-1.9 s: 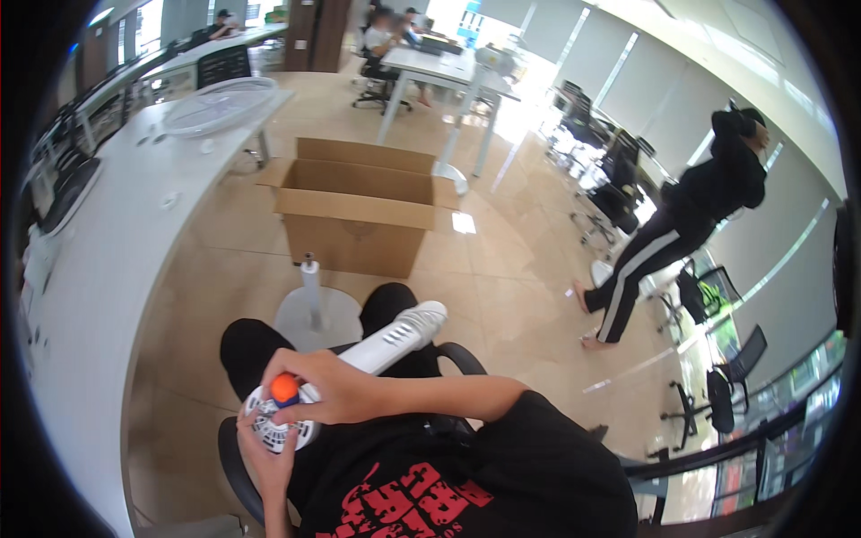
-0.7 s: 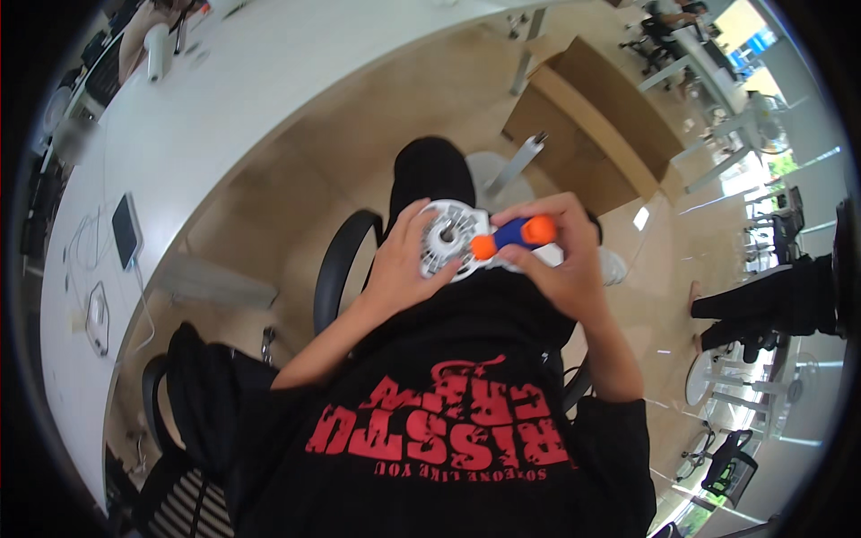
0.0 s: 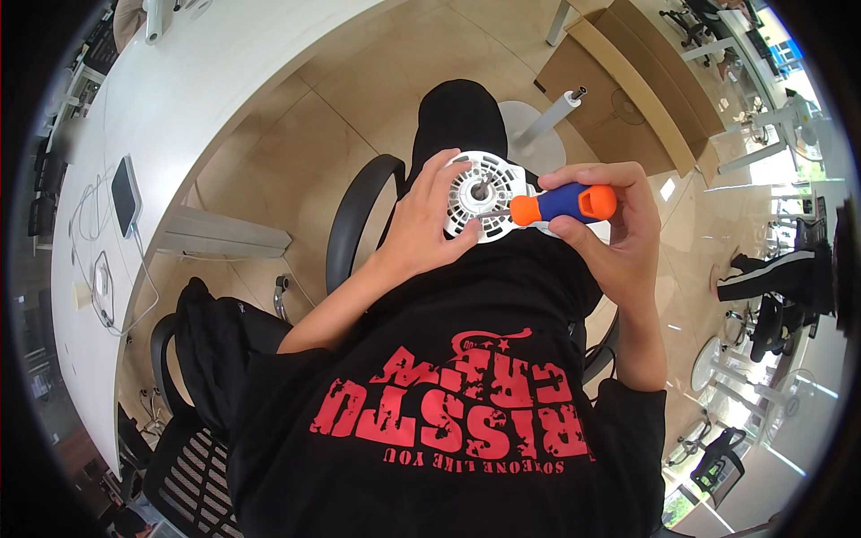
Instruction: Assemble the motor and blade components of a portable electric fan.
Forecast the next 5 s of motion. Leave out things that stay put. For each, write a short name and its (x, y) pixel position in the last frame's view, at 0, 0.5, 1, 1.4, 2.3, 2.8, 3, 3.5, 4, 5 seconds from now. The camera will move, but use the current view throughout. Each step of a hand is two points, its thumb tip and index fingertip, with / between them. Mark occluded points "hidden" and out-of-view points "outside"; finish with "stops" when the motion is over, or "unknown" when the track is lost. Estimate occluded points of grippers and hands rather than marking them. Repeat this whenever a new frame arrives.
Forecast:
orange and blue screwdriver: (549, 206) (551, 209) (546, 211) (520, 194) (509, 191) stops
white fan motor with control column: (492, 196) (493, 198) (485, 199) (478, 200) (480, 214) (481, 221) (482, 222) (473, 212) (465, 201) (466, 201)
right hand: (544, 225)/(576, 176) (546, 231)/(579, 180) (539, 231)/(572, 179) (504, 222)/(512, 146) (511, 204)/(503, 156) (506, 198)/(484, 155) (507, 188)/(488, 143) (517, 199)/(502, 152) (513, 209)/(500, 161) (519, 203)/(504, 174)

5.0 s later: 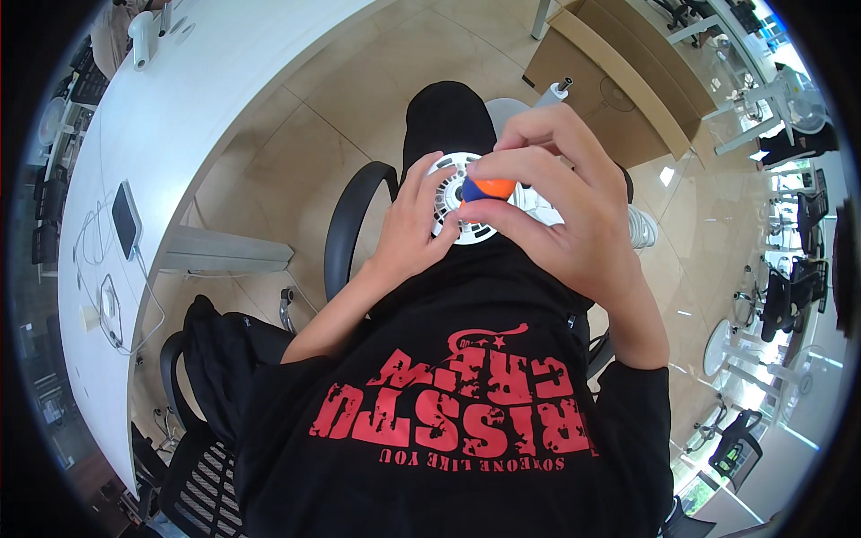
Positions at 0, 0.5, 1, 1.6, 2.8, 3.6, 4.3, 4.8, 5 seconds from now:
orange and blue screwdriver: (482, 190) (481, 191) (483, 181) (480, 186) (487, 186) (479, 197) (477, 190) (477, 197) (480, 208)
white fan motor with control column: (454, 202) (455, 202) (473, 219) (476, 220) (467, 218) (454, 198) (466, 213) (475, 225) (470, 216)
right hand: (497, 199)/(477, 171) (475, 204)/(475, 169) (489, 190)/(476, 157) (480, 203)/(469, 151) (496, 199)/(485, 158) (494, 216)/(481, 174) (485, 208)/(480, 168) (486, 216)/(480, 181) (491, 222)/(481, 185)

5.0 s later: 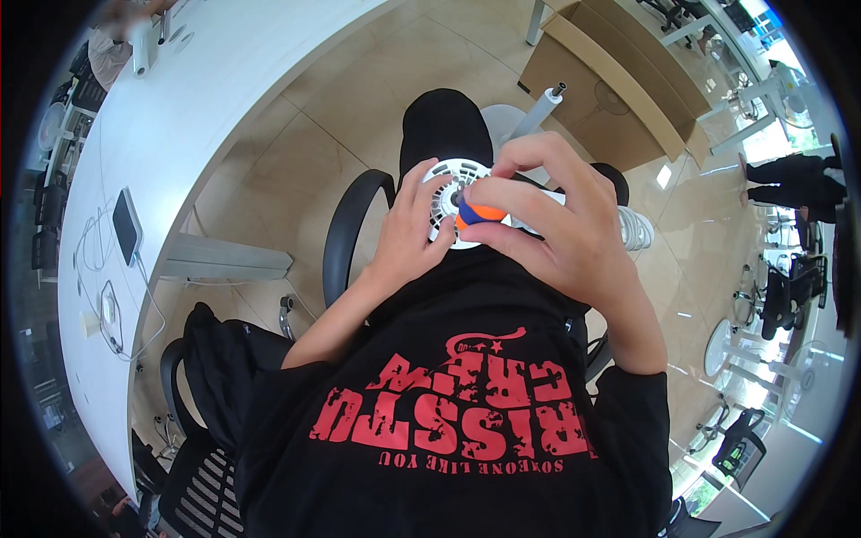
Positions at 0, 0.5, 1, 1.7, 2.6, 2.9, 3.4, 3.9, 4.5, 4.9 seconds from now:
orange and blue screwdriver: (474, 213) (474, 215) (476, 221) (471, 220) (467, 211) (462, 212) (467, 220) (456, 216) (452, 176) (441, 182)
white fan motor with control column: (466, 221) (452, 200) (457, 195) (460, 232) (477, 213) (472, 204) (472, 218) (445, 203) (473, 216) (468, 220)
right hand: (485, 226)/(474, 190) (483, 237)/(477, 193) (466, 245)/(463, 210) (467, 233)/(449, 190) (470, 227)/(460, 182) (471, 221)/(455, 186) (469, 228)/(458, 182) (456, 228)/(431, 188) (453, 197)/(441, 142) (443, 198)/(424, 149)

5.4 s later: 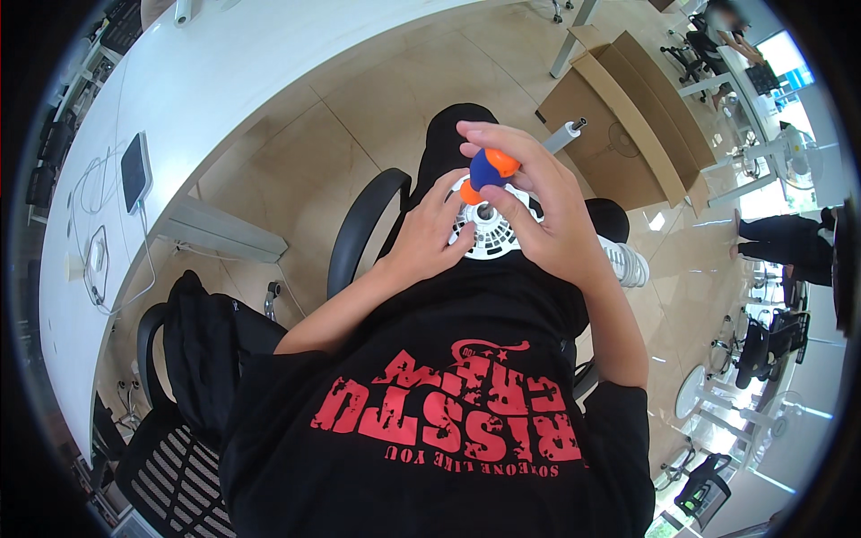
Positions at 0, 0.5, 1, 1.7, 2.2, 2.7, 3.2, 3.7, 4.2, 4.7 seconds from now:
orange and blue screwdriver: (483, 174) (483, 171) (483, 167) (477, 178) (528, 153) (519, 156) (520, 159) (552, 190) stops
right hand: (488, 190)/(470, 135) (501, 183)/(467, 125) (493, 172)/(471, 125) (480, 188)/(467, 144) (533, 159)/(533, 112) (524, 166)/(521, 122) (523, 165)/(525, 122) (554, 201)/(559, 156) (549, 204)/(552, 160) (545, 207)/(556, 160)

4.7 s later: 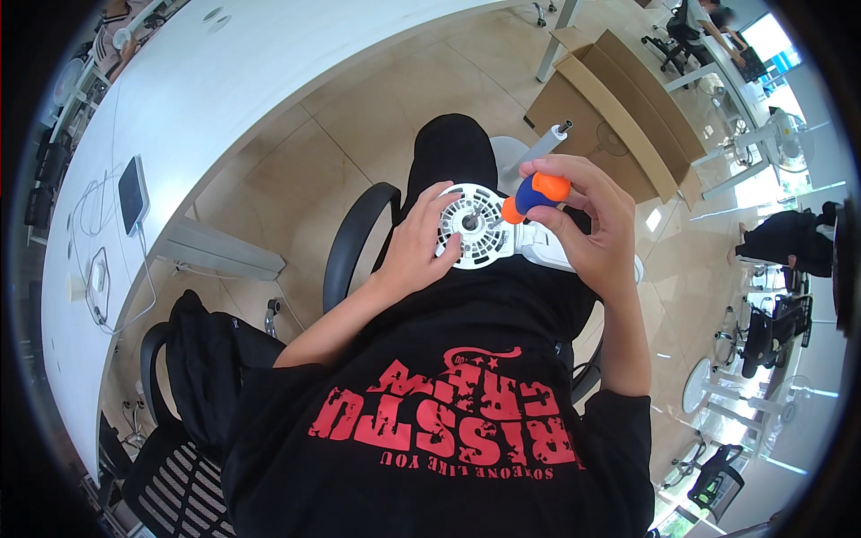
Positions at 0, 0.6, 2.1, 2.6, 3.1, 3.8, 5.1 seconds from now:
orange and blue screwdriver: (527, 198) (520, 199) (518, 203) (517, 200) (578, 173) (476, 152) (304, 30)
left hand: (455, 237)/(454, 195) (455, 236)/(454, 195) (457, 238)/(456, 196) (455, 238)/(455, 196) (455, 233)/(450, 189) (441, 171)/(441, 147) (302, 35)/(297, 21)
right hand: (525, 212)/(531, 166) (529, 209)/(516, 164) (518, 216)/(511, 178) (517, 217)/(512, 174) (591, 179)/(609, 142) (500, 164)/(515, 167) (476, 180)/(477, 179)

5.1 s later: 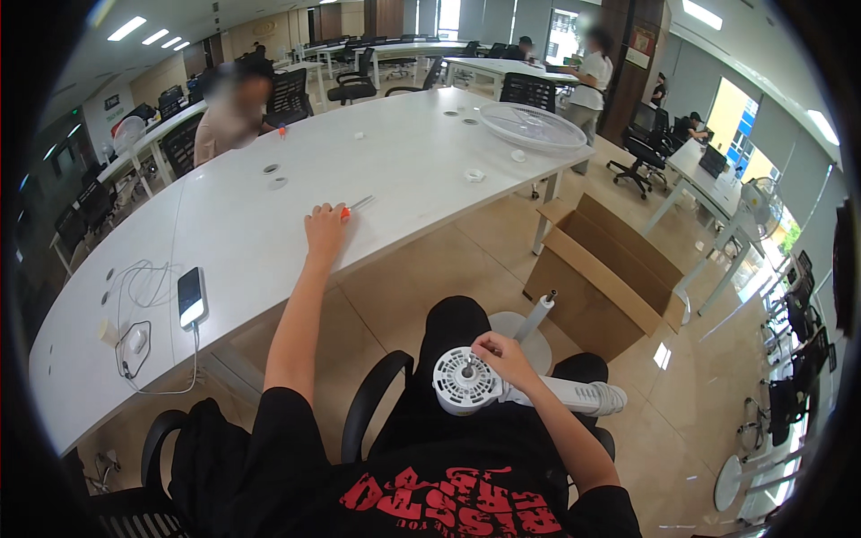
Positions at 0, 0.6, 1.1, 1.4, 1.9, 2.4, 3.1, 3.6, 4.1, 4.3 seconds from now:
white fan motor with control column: (480, 382) (478, 381) (478, 380) (478, 380) (479, 380) (483, 379) (484, 380) (477, 382) (493, 369) (504, 375)
left hand: (343, 218)/(341, 204) (340, 223)/(332, 213) (342, 221)/(333, 214) (342, 221)/(333, 214) (342, 222)/(334, 214) (344, 223)/(335, 212) (356, 225)/(355, 202) (435, 235)/(435, 196) (407, 231)/(430, 197) (404, 233)/(426, 200)
right hand: (473, 349)/(473, 349) (470, 346)/(471, 345) (472, 345)/(473, 344) (472, 345)/(474, 344) (472, 344)/(474, 343) (475, 343)/(477, 342) (477, 345)/(474, 341) (469, 349)/(467, 347) (499, 334)/(492, 339) (516, 340)/(508, 344)

